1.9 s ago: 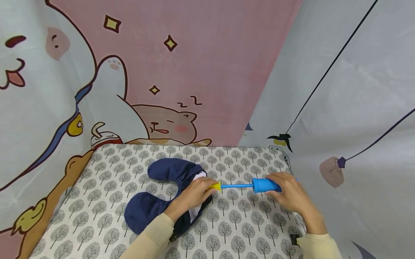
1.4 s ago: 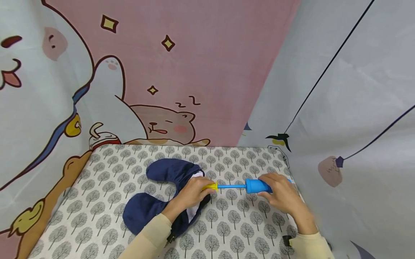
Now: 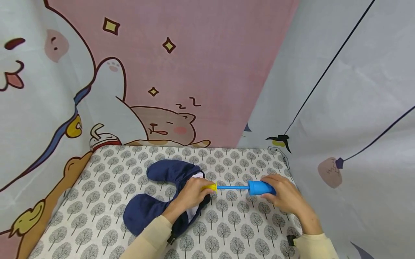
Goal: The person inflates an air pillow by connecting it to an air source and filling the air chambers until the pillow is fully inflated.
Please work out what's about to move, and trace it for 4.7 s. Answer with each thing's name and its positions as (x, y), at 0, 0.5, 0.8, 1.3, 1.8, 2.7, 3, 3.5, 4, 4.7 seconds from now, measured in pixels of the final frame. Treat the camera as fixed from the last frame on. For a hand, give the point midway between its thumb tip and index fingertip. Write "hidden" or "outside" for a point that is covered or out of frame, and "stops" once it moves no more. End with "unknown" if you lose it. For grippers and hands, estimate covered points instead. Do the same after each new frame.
blue hand pump with yellow nozzle: (255, 188) (245, 187) (237, 188) (236, 188) (253, 186) (235, 185) (232, 184) (245, 185) (260, 185) (244, 186)
right hand: (265, 188) (253, 188) (243, 189) (242, 189) (263, 187) (240, 187) (236, 186) (254, 186) (271, 185) (250, 187)

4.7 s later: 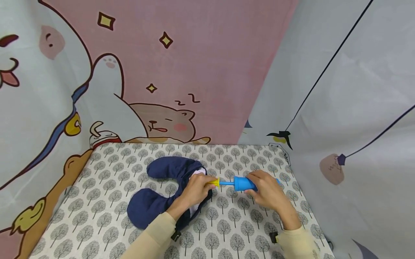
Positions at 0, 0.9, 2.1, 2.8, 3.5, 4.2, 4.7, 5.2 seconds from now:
blue hand pump with yellow nozzle: (244, 183) (245, 185) (241, 184) (236, 185) (258, 184) (250, 183) (236, 184) (239, 184)
right hand: (250, 184) (254, 185) (247, 185) (240, 187) (268, 184) (258, 184) (240, 185) (245, 185)

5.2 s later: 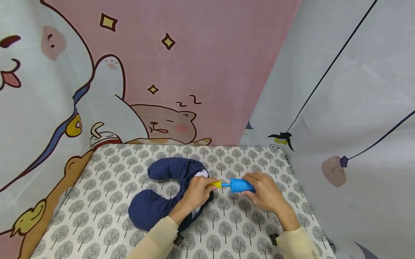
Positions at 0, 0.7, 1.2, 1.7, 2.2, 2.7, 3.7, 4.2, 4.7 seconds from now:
blue hand pump with yellow nozzle: (241, 186) (262, 182) (250, 183) (236, 184) (241, 185) (261, 184) (238, 185) (244, 185) (255, 186)
right hand: (246, 187) (272, 183) (258, 183) (240, 185) (247, 186) (269, 184) (241, 186) (250, 187) (263, 187)

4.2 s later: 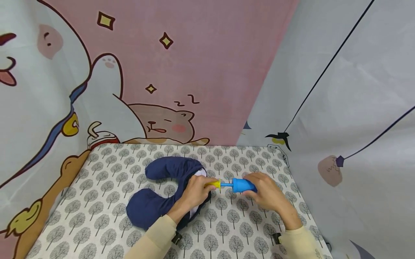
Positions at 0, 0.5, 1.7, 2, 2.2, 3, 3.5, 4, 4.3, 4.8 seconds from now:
blue hand pump with yellow nozzle: (242, 185) (252, 185) (240, 185) (250, 185) (256, 184) (242, 183) (235, 185) (252, 185) (257, 183) (244, 183)
right hand: (248, 187) (260, 187) (245, 186) (258, 185) (264, 184) (247, 184) (240, 186) (259, 186) (266, 184) (249, 184)

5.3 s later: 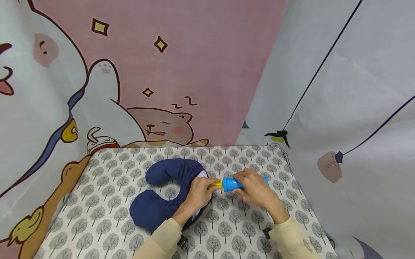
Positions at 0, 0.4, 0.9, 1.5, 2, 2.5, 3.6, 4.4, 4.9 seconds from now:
blue hand pump with yellow nozzle: (234, 184) (246, 184) (261, 181) (243, 183) (235, 183) (255, 183) (240, 184) (257, 184) (263, 181)
right hand: (238, 185) (252, 185) (270, 182) (248, 184) (239, 184) (263, 183) (242, 185) (264, 184) (272, 180)

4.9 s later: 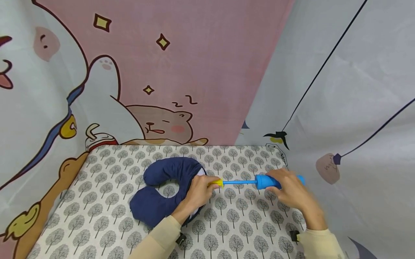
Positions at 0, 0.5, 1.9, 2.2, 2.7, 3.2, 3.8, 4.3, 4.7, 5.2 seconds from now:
blue hand pump with yellow nozzle: (262, 181) (246, 183) (262, 182) (254, 183) (239, 184) (247, 185) (264, 182) (250, 182) (238, 184) (249, 184)
right hand: (270, 181) (250, 183) (270, 183) (259, 184) (241, 185) (252, 186) (272, 183) (253, 183) (241, 184) (253, 185)

